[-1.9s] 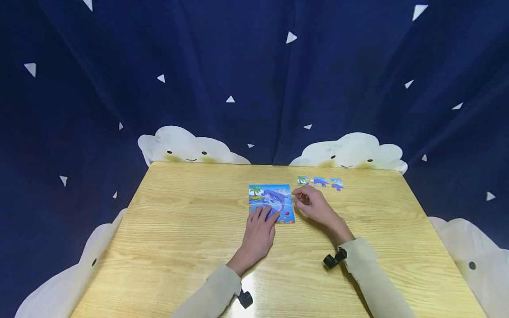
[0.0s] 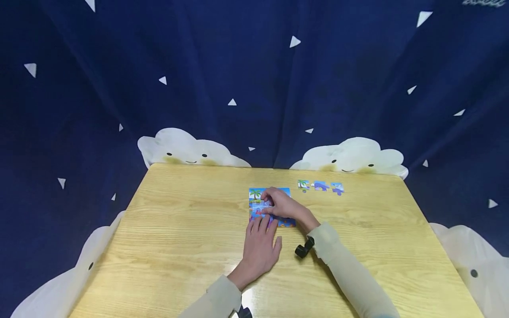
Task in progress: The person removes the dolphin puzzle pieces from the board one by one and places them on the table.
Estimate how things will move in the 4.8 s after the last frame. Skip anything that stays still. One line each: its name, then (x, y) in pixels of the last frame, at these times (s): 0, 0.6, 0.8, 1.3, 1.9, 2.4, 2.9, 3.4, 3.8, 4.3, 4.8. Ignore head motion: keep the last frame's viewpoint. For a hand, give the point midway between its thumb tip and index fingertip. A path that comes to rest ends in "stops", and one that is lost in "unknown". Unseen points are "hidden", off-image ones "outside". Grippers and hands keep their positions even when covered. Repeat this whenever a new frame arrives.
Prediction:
blue puzzle piece with island edge and water: (257, 206) (259, 206) (260, 205) (260, 205) (260, 205) (260, 204) (260, 205) (263, 206) (276, 204) (301, 203) (306, 202)
right hand: (263, 205) (262, 206) (262, 206) (263, 207) (262, 205) (262, 206) (262, 206) (264, 206) (278, 202) (304, 202) (309, 202)

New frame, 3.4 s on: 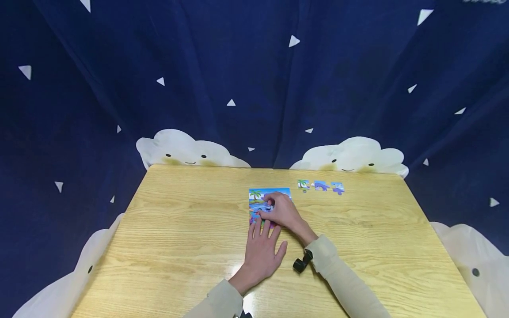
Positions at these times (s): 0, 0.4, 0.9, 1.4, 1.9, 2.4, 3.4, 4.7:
blue puzzle piece with island edge and water: (263, 207) (276, 205) (302, 204) (307, 202) stops
right hand: (264, 207) (279, 202) (304, 202) (309, 202) (310, 200) (310, 201) (288, 207) (277, 207)

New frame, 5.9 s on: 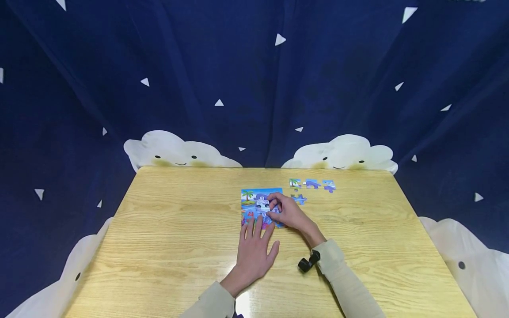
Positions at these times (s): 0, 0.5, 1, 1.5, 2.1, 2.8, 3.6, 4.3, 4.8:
puzzle piece with dolphin face: (263, 204) (264, 204) (265, 204) (275, 203) (302, 201) (314, 201) stops
right hand: (269, 207) (270, 209) (273, 208) (282, 206) (308, 201) (321, 201) (320, 201) (293, 206) (281, 206)

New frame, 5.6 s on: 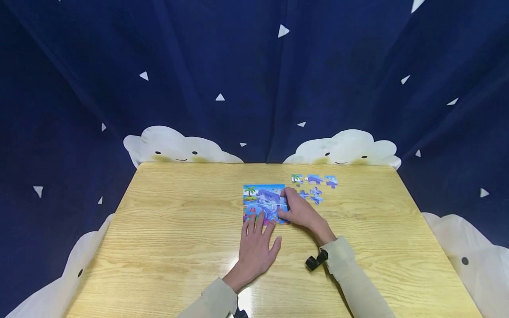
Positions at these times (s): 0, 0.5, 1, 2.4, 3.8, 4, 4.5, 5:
blue puzzle piece with dolphin back and water: (278, 201) (277, 201) (277, 201) (280, 203) (330, 196) stops
right hand: (281, 204) (280, 203) (278, 204) (282, 204) (337, 196) stops

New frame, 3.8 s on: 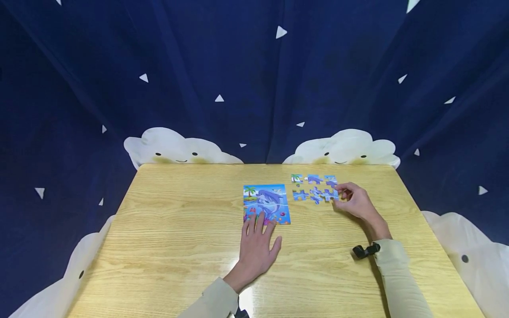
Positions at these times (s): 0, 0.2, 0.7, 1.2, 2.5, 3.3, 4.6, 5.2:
right hand: (337, 196) (338, 196) (339, 196) (339, 196) (282, 216) (272, 215) (257, 221) (257, 219)

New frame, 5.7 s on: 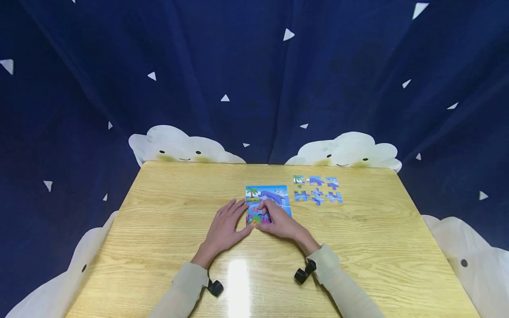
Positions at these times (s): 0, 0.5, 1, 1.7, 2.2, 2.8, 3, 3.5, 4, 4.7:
corner puzzle piece with red fish and coral: (254, 216) (255, 215) (257, 215) (277, 216) (297, 215) (303, 214) stops
right hand: (259, 218) (260, 218) (261, 216) (280, 217) (301, 216) (307, 216) (307, 215) (308, 215) (306, 212) (269, 214)

